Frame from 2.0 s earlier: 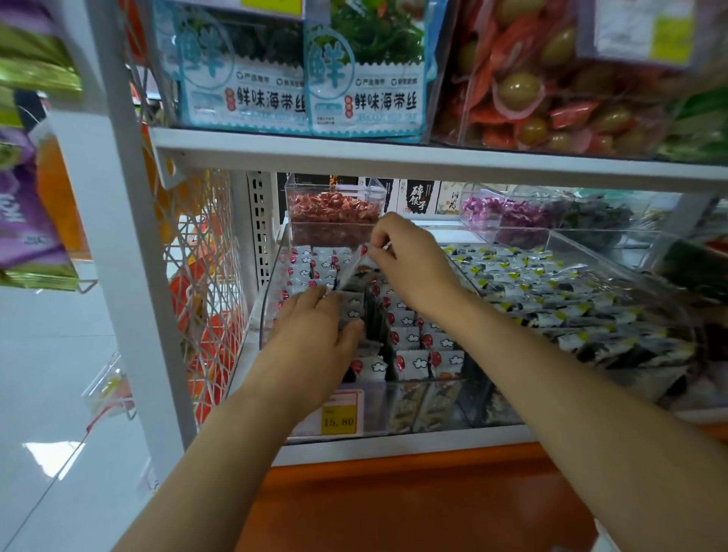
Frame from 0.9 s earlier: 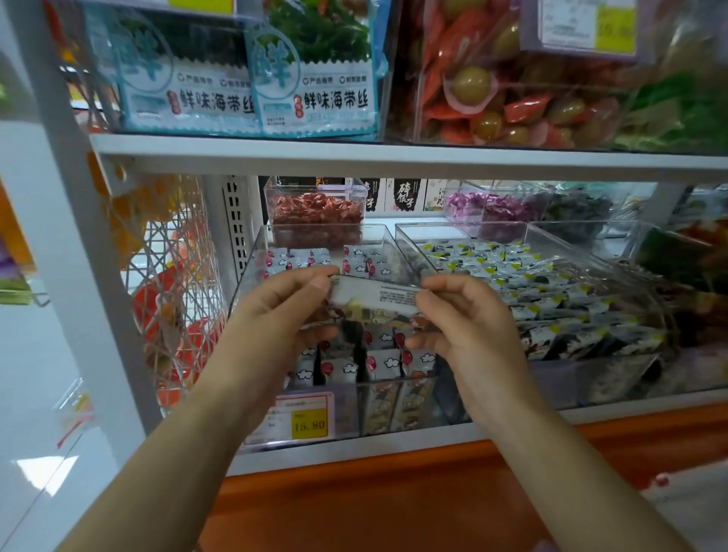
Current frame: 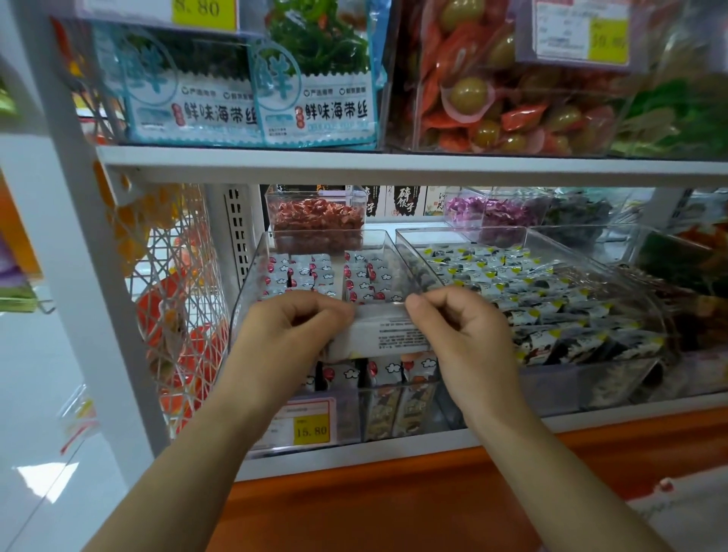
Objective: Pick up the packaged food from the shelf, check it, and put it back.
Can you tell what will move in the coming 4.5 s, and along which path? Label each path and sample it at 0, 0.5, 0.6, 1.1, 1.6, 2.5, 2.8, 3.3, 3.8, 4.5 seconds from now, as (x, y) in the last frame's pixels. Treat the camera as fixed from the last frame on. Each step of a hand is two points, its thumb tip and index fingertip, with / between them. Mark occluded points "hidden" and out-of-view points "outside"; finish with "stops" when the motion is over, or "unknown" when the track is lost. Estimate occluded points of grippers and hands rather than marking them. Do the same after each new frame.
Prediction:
small cartoon-printed snack packet: (378, 331) (352, 296) (353, 292) (409, 277) (344, 263) hidden hidden hidden hidden hidden
small cartoon-printed snack packet: hidden hidden hidden hidden hidden hidden (332, 275) (323, 265) (369, 286) (380, 301)
left hand: (348, 304)/(359, 318) (326, 292)/(345, 286) (320, 284)/(337, 281) (352, 296)/(333, 308) (335, 304)/(332, 303) (326, 312)/(311, 307) (328, 309)/(313, 293) (325, 305)/(314, 298) (321, 281)/(328, 273) (335, 290)/(348, 276)
right hand: (409, 298)/(404, 319) (370, 310)/(377, 269) (378, 301)/(383, 263) (417, 270)/(428, 260) (344, 251)/(354, 240) (325, 289)/(318, 295) (333, 256)/(320, 262) (326, 238)/(333, 248) (422, 272)/(418, 278) (418, 296)/(416, 283)

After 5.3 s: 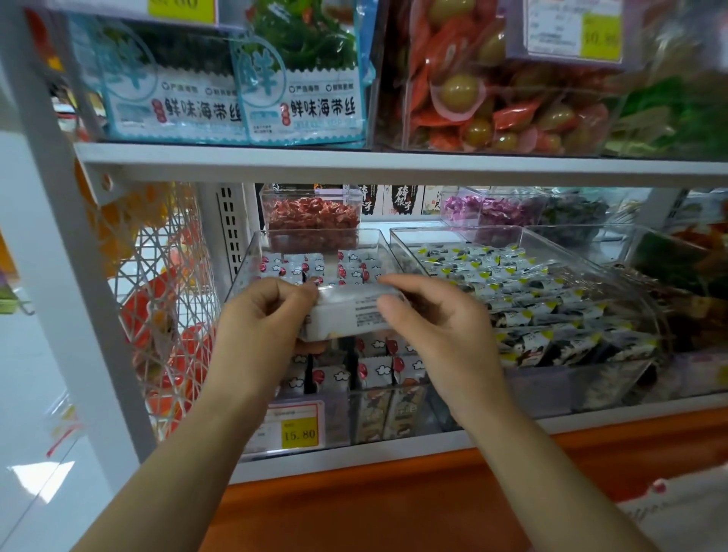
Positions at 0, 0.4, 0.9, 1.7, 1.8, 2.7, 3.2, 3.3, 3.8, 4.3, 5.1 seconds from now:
small cartoon-printed snack packet: (353, 312) (417, 281) (409, 274) (322, 264) (318, 273) hidden hidden hidden hidden hidden hidden
small cartoon-printed snack packet: hidden hidden hidden hidden hidden hidden (324, 247) (341, 236) (377, 292) (385, 299) (373, 314)
left hand: (315, 284)/(316, 313) (309, 269)/(318, 248) (324, 282)/(312, 297) (328, 294)/(321, 303) (337, 302)/(323, 295) (337, 324)/(326, 284) (318, 297)/(309, 271) (314, 285)/(301, 253) (325, 286)/(343, 289) (346, 295)/(354, 271) (342, 284)/(337, 312)
right hand: (375, 305)/(371, 282) (427, 265)/(434, 259) (417, 259)/(425, 255) (308, 251)/(322, 246) (304, 263)/(315, 259) (320, 247)/(312, 248) (344, 210)/(344, 210) (370, 206)/(368, 209) (436, 276)/(427, 286) (425, 292)/(424, 285) (408, 292)/(408, 310)

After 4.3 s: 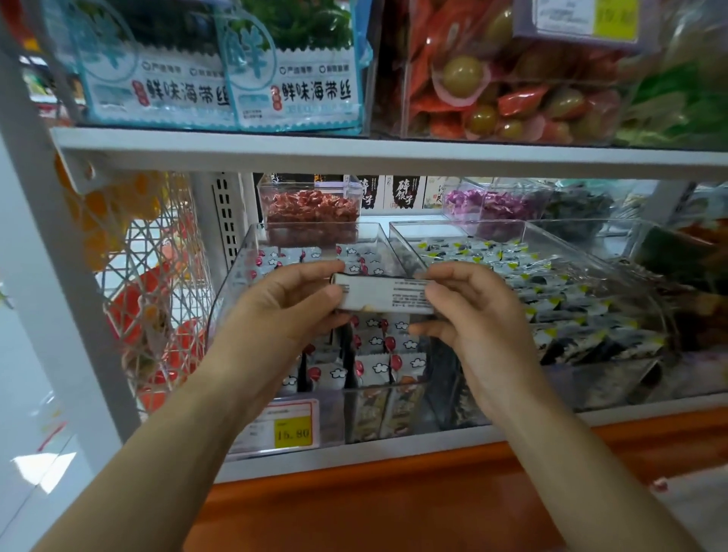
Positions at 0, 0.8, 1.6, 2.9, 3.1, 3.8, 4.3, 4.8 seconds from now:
small cartoon-printed snack packet: (382, 295) (370, 310) (420, 271) (313, 258) hidden hidden hidden hidden
small cartoon-printed snack packet: hidden hidden hidden hidden hidden (356, 273) (360, 297) (369, 308)
left hand: (341, 290)/(350, 265) (338, 278)/(332, 307) (324, 272)/(316, 273) (322, 286)/(313, 281) (323, 284)/(315, 279) (303, 272)/(310, 266) (300, 273)/(300, 283) (323, 293)/(336, 279)
right hand: (424, 288)/(423, 280) (406, 287)/(406, 306) (419, 261)/(435, 252) (312, 248)/(314, 245) (311, 247)/(314, 248) (412, 265)/(409, 269) (417, 291)/(417, 295) (401, 297)/(394, 288)

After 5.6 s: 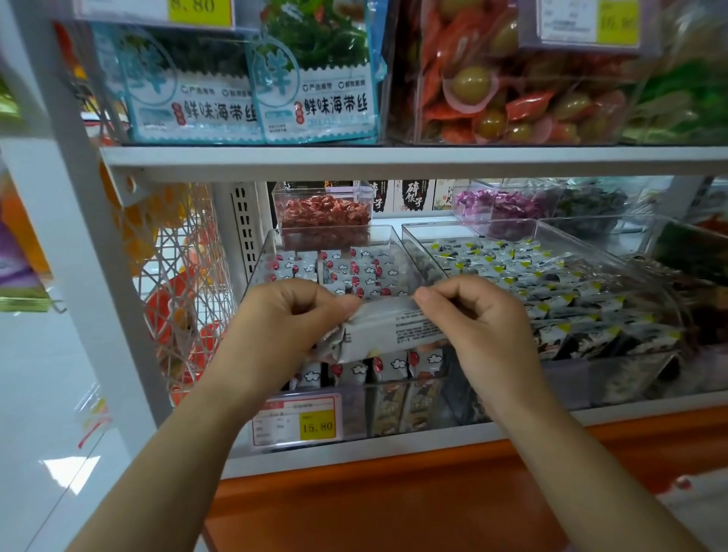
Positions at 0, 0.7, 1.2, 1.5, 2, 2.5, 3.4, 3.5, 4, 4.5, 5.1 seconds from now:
small cartoon-printed snack packet: (384, 328) (412, 278) (436, 251) (432, 250) (420, 252) (333, 228) hidden hidden hidden hidden hidden
small cartoon-printed snack packet: (389, 394) (389, 394) (389, 394) (389, 394) (389, 394) (389, 394) (389, 394) (389, 394) (389, 391) (404, 327) (404, 294)
left hand: (358, 296)/(347, 331) (341, 279)/(325, 246) (343, 263)/(340, 260) (353, 267)/(345, 258) (340, 276)/(333, 271) (334, 277)/(326, 287) (345, 295)/(339, 272) (347, 293)/(342, 272) (343, 338)/(340, 298) (341, 304)/(345, 272) (344, 291)/(359, 301)
right hand: (416, 290)/(410, 307) (432, 280)/(435, 255) (442, 243)/(455, 239) (439, 239)/(451, 242) (424, 239)/(436, 239) (336, 219)/(340, 202) (344, 236)/(328, 227) (353, 231)/(331, 222) (384, 345)/(378, 338) (423, 271)/(425, 283) (469, 280)/(458, 289)

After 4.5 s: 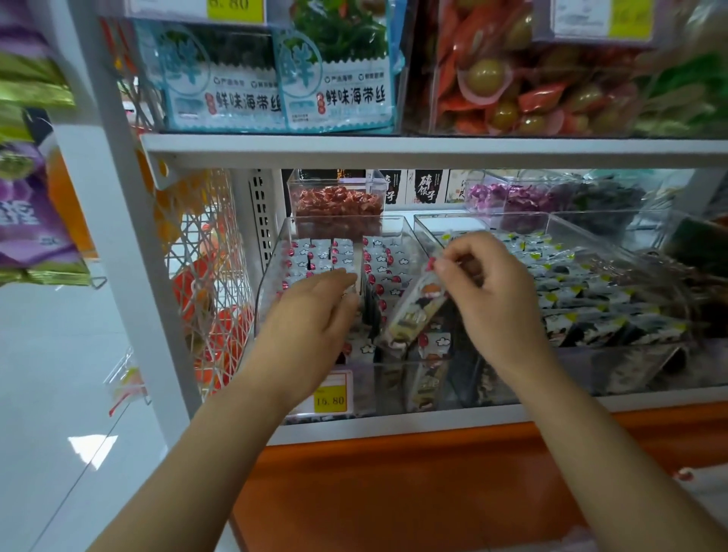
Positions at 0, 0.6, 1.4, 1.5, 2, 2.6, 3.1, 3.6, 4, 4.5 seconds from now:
small cartoon-printed snack packet: (414, 310) (416, 277) (425, 293) (428, 297) (415, 314) (440, 285) (399, 356) (394, 373) stops
small cartoon-printed snack packet: hidden hidden hidden hidden hidden hidden hidden (396, 324) (398, 308) (423, 285)
left hand: (355, 286)/(359, 257) (358, 273)/(372, 283) (381, 293)/(389, 254) (388, 299)/(396, 256) (380, 287)/(373, 311) (390, 289)/(389, 267) (378, 345)/(377, 301) (373, 335)/(371, 291) (372, 321)/(371, 282) (367, 276)/(377, 265)
right hand: (434, 257)/(436, 267) (478, 266)/(466, 275) (459, 280)/(454, 272) (460, 280)/(458, 288) (442, 287)/(442, 300) (461, 272)/(473, 251) (376, 343)/(390, 307) (404, 286)/(386, 287) (390, 280)/(396, 283) (472, 262)/(462, 271)

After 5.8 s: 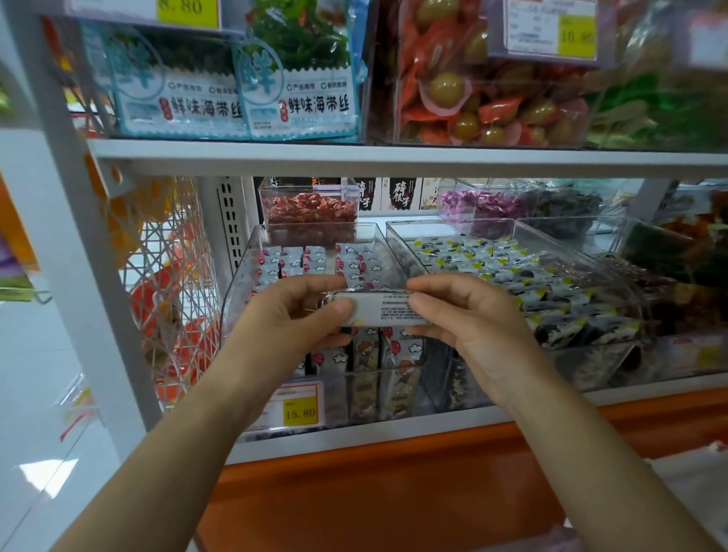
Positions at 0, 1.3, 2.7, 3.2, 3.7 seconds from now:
small cartoon-printed snack packet: (375, 308) (380, 323) (379, 312) (365, 335) (365, 335)
small cartoon-printed snack packet: hidden hidden hidden (362, 314) (359, 297)
left hand: (346, 300)/(349, 275) (355, 311)/(350, 312) (365, 347)/(360, 350) (348, 337)/(342, 330) (324, 304)/(328, 291)
right hand: (407, 300)/(403, 286) (401, 296)/(402, 309) (351, 307)/(369, 273) (373, 284)/(358, 284) (371, 268)/(375, 267)

